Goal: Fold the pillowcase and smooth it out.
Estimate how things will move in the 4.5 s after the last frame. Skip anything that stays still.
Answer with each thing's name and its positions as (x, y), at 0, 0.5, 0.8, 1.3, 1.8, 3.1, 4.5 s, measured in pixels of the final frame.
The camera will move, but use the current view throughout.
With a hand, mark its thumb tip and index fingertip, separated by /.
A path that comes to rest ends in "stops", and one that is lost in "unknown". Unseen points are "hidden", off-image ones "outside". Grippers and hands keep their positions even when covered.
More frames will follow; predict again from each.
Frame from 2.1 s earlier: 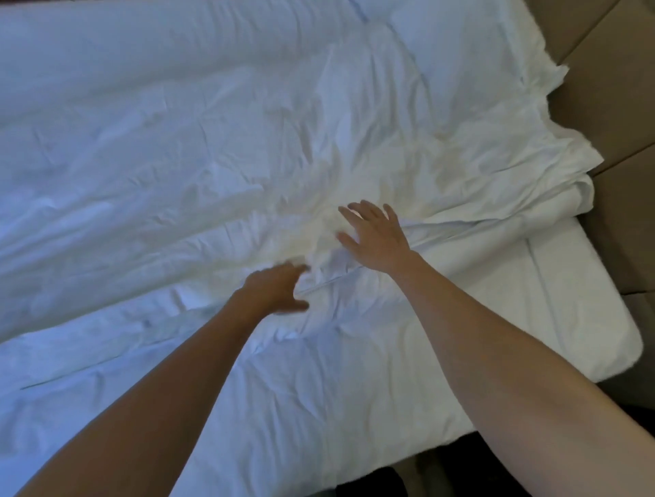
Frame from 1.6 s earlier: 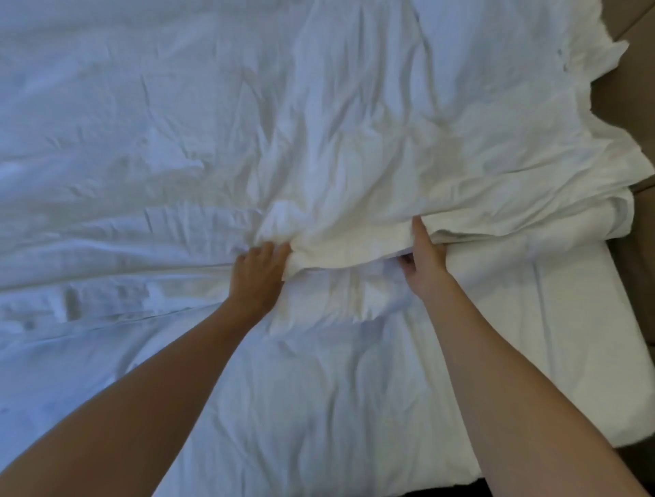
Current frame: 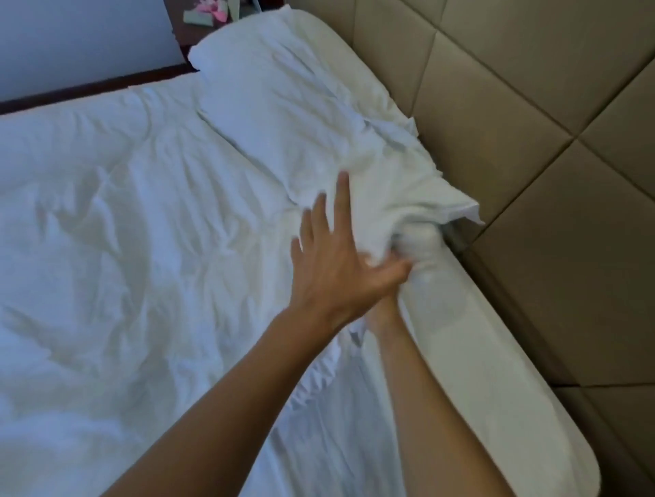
white duvet: (174, 277) outside outside outside outside outside outside
left hand: (414, 256)/(342, 165) (213, 280)/(172, 254) unknown
right hand: (354, 273)/(362, 273) (342, 257)/(313, 250) unknown

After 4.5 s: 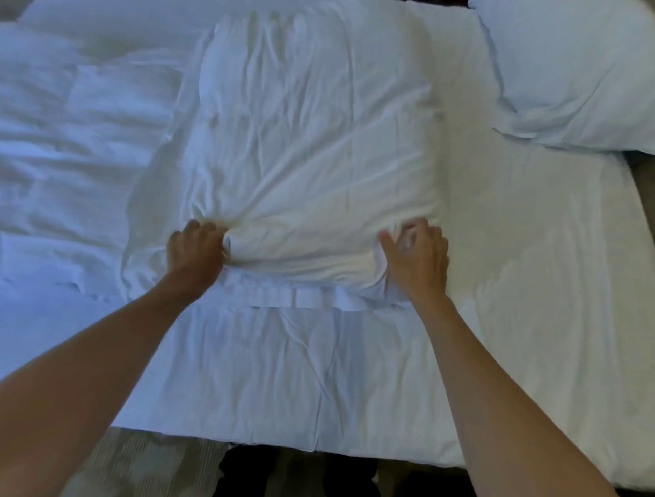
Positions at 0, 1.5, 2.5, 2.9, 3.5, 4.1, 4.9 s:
white duvet: (266, 164) (293, 126) (308, 126) (289, 155) (200, 169) (33, 147) outside
left hand: (211, 251)/(216, 248) (328, 109)/(319, 72) (318, 108)/(304, 76) (287, 151)/(279, 133) (214, 226)/(202, 195) (4, 249)/(7, 226) outside
right hand: (382, 235)/(402, 231) (369, 78)/(383, 81) (333, 98)/(360, 79) (341, 151)/(358, 137) (276, 206)/(296, 178) (24, 218)/(58, 196) outside

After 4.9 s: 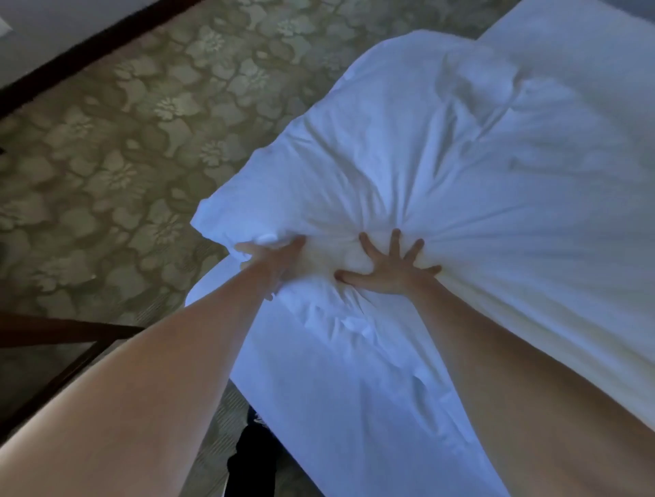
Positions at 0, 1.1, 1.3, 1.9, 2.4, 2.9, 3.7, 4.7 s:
white duvet: (461, 195) outside outside outside outside outside outside outside
left hand: (308, 230)/(259, 248) (646, 450)/(650, 444) outside outside outside outside outside outside
right hand: (333, 274)/(364, 232) outside outside outside outside outside outside outside

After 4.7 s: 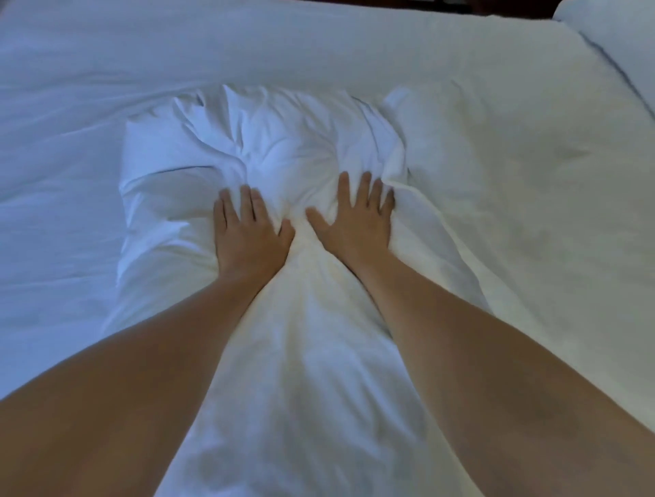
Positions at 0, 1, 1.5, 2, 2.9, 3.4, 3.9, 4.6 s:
white duvet: (379, 256) (463, 370) (428, 367) (637, 398) outside outside (652, 245) outside
left hand: (285, 221)/(249, 190) outside/(169, 470) outside outside outside outside outside outside
right hand: (309, 209)/(348, 174) outside/(475, 428) outside/(454, 412) outside/(552, 429) outside outside outside outside

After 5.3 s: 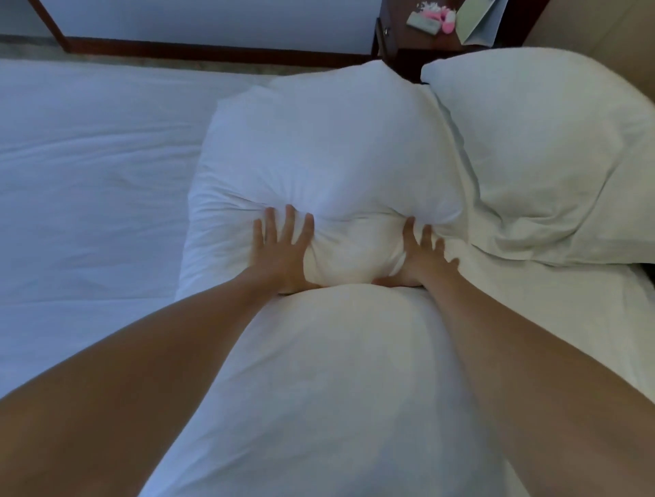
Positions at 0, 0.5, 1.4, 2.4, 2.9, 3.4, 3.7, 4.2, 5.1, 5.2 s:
white duvet: (327, 287) (322, 289) (317, 267) (315, 317) (316, 309) (357, 333) (456, 367) (516, 397) (496, 379) (496, 379)
left hand: (330, 285)/(308, 212) (324, 280)/(296, 214) (326, 223)/(302, 169) (231, 386)/(164, 382) (226, 373)/(167, 387) (355, 468)/(279, 472) outside outside outside outside
right hand: (370, 281)/(411, 217) (359, 270)/(375, 197) (340, 201)/(368, 165) (459, 376)/(485, 384) (468, 365)/(475, 387) (610, 421)/(582, 424) outside outside outside outside

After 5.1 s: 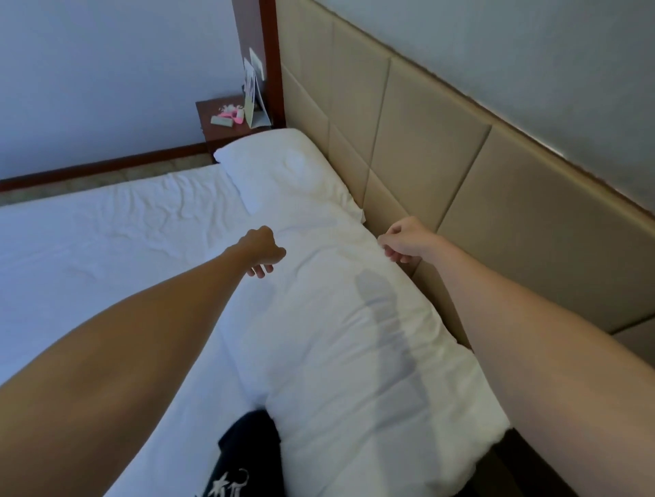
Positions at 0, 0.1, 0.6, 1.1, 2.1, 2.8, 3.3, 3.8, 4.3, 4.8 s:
white pillow: (287, 169) (287, 169) (287, 169) (286, 183) (286, 144) (411, 174) (403, 328) (406, 342) (383, 328) (335, 317)
left hand: (278, 252)/(270, 260) (273, 237)/(268, 244) (274, 206)/(269, 210) (285, 220)/(277, 236) (260, 62)/(282, 72) (379, 103)/(411, 122) (406, 440)/(393, 437) (379, 368)/(359, 392) (346, 299)/(325, 312) (269, 342)/(242, 357)
right hand: (382, 239)/(383, 249) (374, 230)/(374, 239) (321, 207)/(330, 208) (297, 229)/(325, 212) (318, 126)/(311, 124) (487, 219)/(487, 192) (502, 434)/(491, 415) (550, 426)/(553, 442) (479, 374)/(487, 378) (430, 381)/(456, 362)

